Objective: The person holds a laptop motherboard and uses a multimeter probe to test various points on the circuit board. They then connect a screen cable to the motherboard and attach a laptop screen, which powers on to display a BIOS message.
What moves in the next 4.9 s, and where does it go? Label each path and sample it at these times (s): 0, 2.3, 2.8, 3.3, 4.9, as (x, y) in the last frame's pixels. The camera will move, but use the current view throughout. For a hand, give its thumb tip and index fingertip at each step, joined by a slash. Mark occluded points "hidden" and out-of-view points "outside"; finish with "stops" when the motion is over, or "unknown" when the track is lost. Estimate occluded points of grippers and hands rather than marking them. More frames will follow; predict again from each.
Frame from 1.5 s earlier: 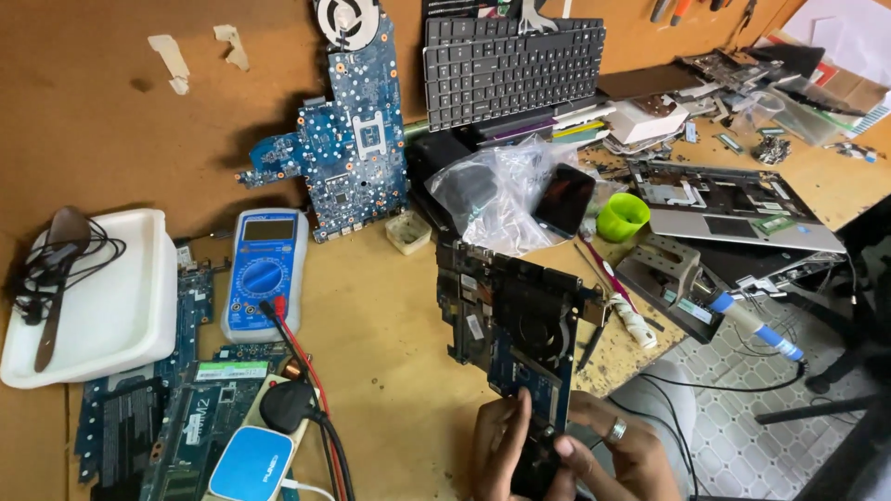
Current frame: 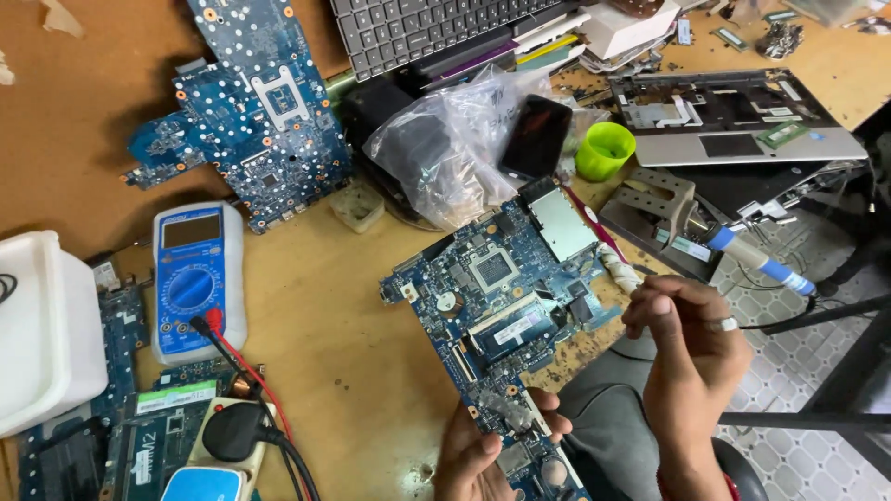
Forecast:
blue laptop motherboard with RAM stick: (498, 309) (537, 357) (528, 354) (509, 350) (520, 378)
right hand: (659, 297)/(654, 288) (463, 289)/(481, 264) (461, 281)/(484, 263) (473, 280)/(498, 272) (467, 309)/(488, 294)

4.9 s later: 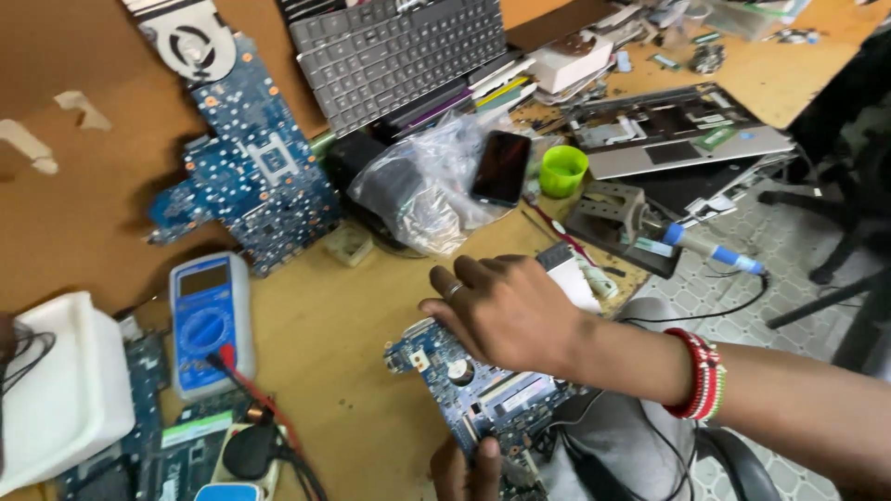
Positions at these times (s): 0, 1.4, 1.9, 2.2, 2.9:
blue laptop motherboard with RAM stick: (490, 373) (479, 387) (432, 359) (415, 362) (416, 360)
left hand: (499, 460)/(489, 443) (484, 459)/(465, 428) (437, 440)/(451, 472) (422, 442)/(439, 476) (414, 441)/(432, 473)
right hand: (426, 310)/(449, 298) (418, 318)/(426, 289) (584, 423)/(585, 397) outside outside

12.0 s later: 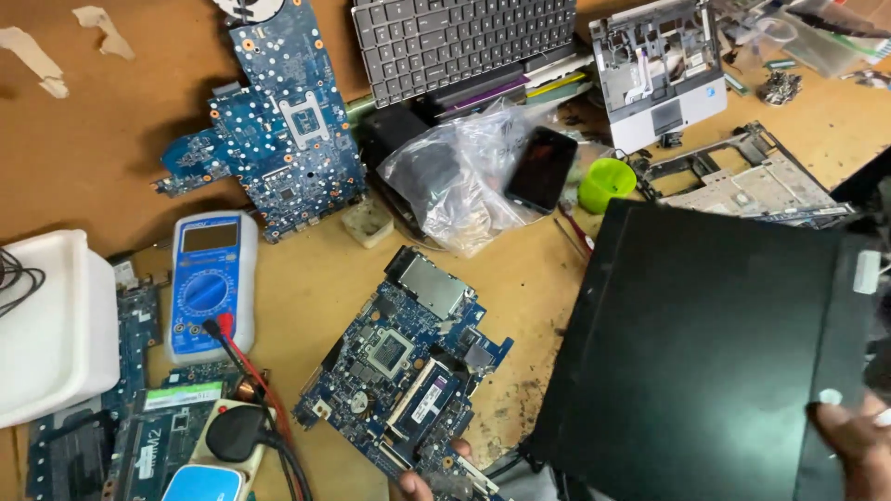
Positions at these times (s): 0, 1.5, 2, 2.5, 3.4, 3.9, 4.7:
blue laptop motherboard with RAM stick: hidden hidden hidden (417, 388) (429, 365) (358, 388) (371, 376)
black HP laptop screen: (703, 355) (499, 377) (505, 379) stops
right hand: (831, 399)/(839, 376) (537, 427)/(520, 411) (554, 426)/(549, 472) (551, 484)/(532, 462) outside/(510, 428) (573, 473)/(576, 417) (560, 485)/(546, 430)

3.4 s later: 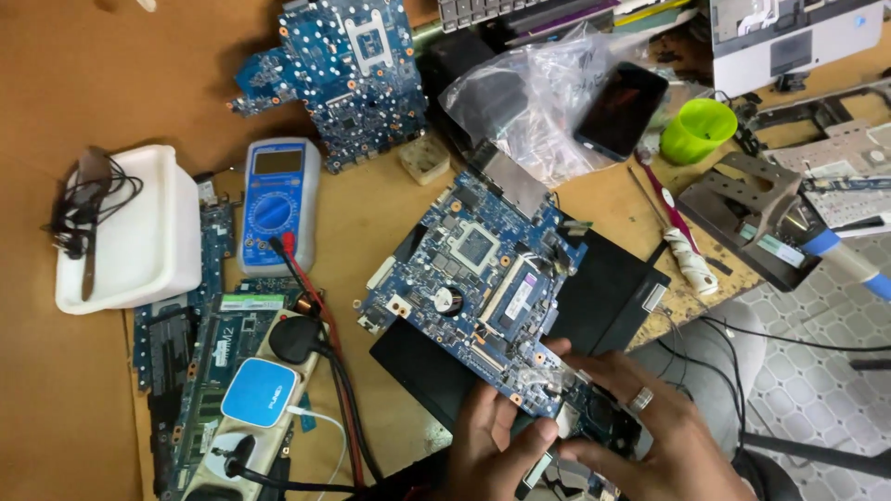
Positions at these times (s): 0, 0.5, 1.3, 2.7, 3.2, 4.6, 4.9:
blue laptop motherboard with RAM stick: (490, 283) (421, 293) (434, 286) (428, 295) (508, 302) (783, 405) (767, 395)
left hand: (545, 417)/(525, 327) (520, 399)/(473, 322) (523, 401)/(489, 324) (525, 400)/(471, 325) (536, 444)/(553, 380) (602, 471)/(593, 463) (601, 473)/(596, 465)
right hand: (564, 444)/(565, 356) (630, 400)/(640, 347) (612, 413)/(604, 361) (641, 483)/(622, 435) (628, 455)/(590, 427) (637, 490)/outside (627, 484)/outside

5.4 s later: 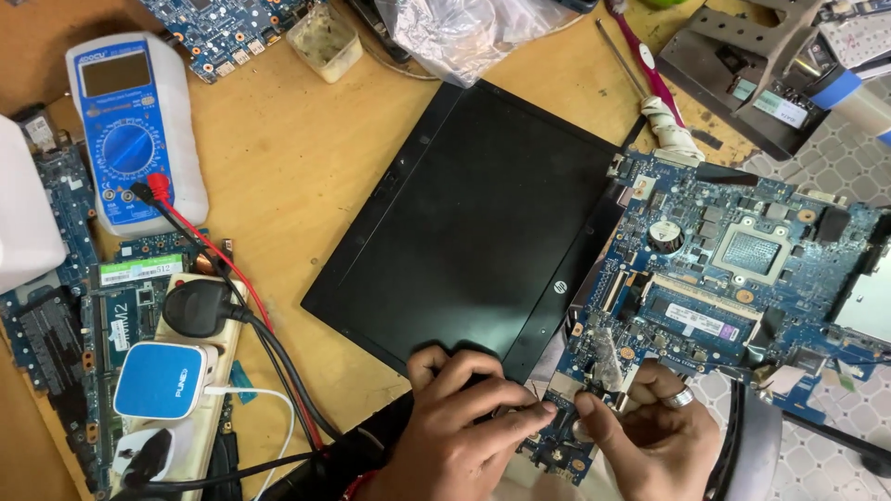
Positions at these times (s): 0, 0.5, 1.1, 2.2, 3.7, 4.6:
blue laptop motherboard with RAM stick: (724, 285) (722, 289) (715, 284) (717, 289) (727, 302) (626, 278)
left hand: (542, 415)/(552, 414) (551, 412)/(551, 410) (551, 407)/(548, 415) (551, 413)/(544, 421) (558, 441)/(549, 405) (555, 435)/(512, 263)
right hand: (578, 392)/(622, 425) (576, 394)/(613, 422) (573, 393)/(607, 408) (578, 396)/(607, 411) (564, 406)/(586, 398) (558, 429)/(563, 376)

